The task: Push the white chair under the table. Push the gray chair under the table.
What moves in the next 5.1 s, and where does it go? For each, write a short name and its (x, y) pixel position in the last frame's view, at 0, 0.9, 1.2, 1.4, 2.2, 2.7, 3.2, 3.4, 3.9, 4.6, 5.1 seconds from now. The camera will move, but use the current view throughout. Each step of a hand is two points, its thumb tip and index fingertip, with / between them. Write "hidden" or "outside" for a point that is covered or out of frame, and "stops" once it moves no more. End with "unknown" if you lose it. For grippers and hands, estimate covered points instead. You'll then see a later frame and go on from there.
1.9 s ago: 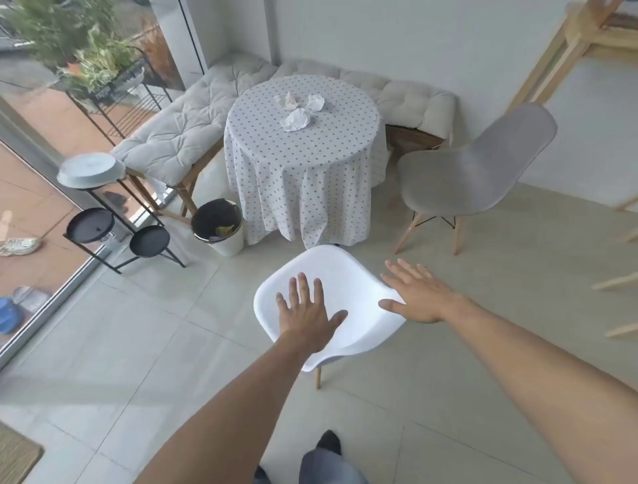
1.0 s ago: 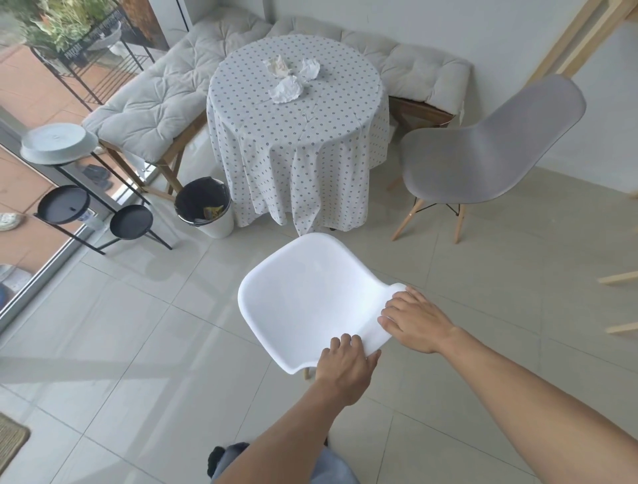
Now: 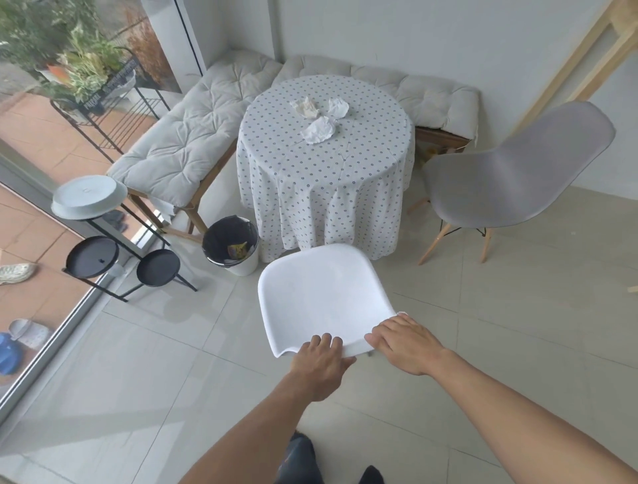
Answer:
white chair: (324, 301) (300, 242) (300, 229) (300, 224) (300, 243) stops
left hand: (349, 356)/(332, 351) (279, 267)/(266, 264) (274, 244)/(263, 241) (273, 232)/(262, 230) (304, 178)/(306, 160) (427, 149)/(417, 126) (497, 119)/(482, 100) (502, 106)/(486, 90) (504, 91)/(484, 79) (577, 103)/(546, 97) (620, 129)/(587, 134)
right hand: (372, 334)/(381, 342) (301, 266)/(318, 269) (295, 245)/(313, 250) (294, 234)/(311, 240) (325, 188)/(347, 187) (462, 155)/(479, 150) (535, 122)/(544, 115) (545, 105)/(551, 100) (548, 85)/(545, 81) (598, 86)/(571, 82) (608, 119)/(580, 120)

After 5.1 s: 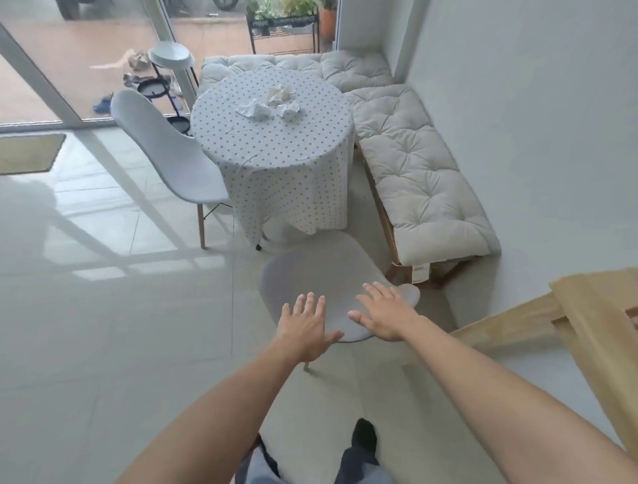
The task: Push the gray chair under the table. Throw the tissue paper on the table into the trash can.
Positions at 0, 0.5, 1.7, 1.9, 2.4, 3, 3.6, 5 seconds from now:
gray chair: (329, 284) (330, 288) (312, 234) (310, 224) (308, 215) (309, 231) (309, 231) hidden
small crumpled white tissue: (289, 111) (289, 111) (289, 111) (289, 111) (289, 111) (289, 111) (289, 111) (272, 84)
left hand: (339, 329)/(319, 295) (385, 329)/(362, 328) (325, 246)/(313, 247) (318, 231)/(307, 234) (310, 211)/(299, 217) (272, 159)/(261, 150) (213, 106)/(209, 95) (241, 103)/(245, 106)
right hand: (352, 311)/(360, 294) (391, 323)/(391, 312) (337, 244)/(347, 246) (331, 229)/(340, 233) (321, 207)/(330, 215) (294, 162)/(303, 157) (248, 112)/(264, 109) (274, 86)/(275, 83)

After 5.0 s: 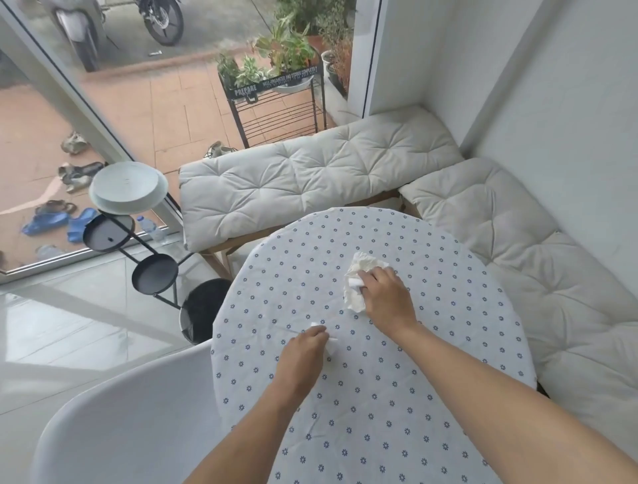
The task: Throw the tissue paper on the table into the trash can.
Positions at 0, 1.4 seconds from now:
large crumpled white tissue: (323, 339) (137, 298)
small crumpled white tissue: (359, 283) (191, 283)
crumpled beige tissue: (361, 269) (207, 298)
left hand: (314, 346)/(320, 345) (125, 292)/(133, 295)
right hand: (368, 291)/(364, 280) (206, 280)/(198, 276)

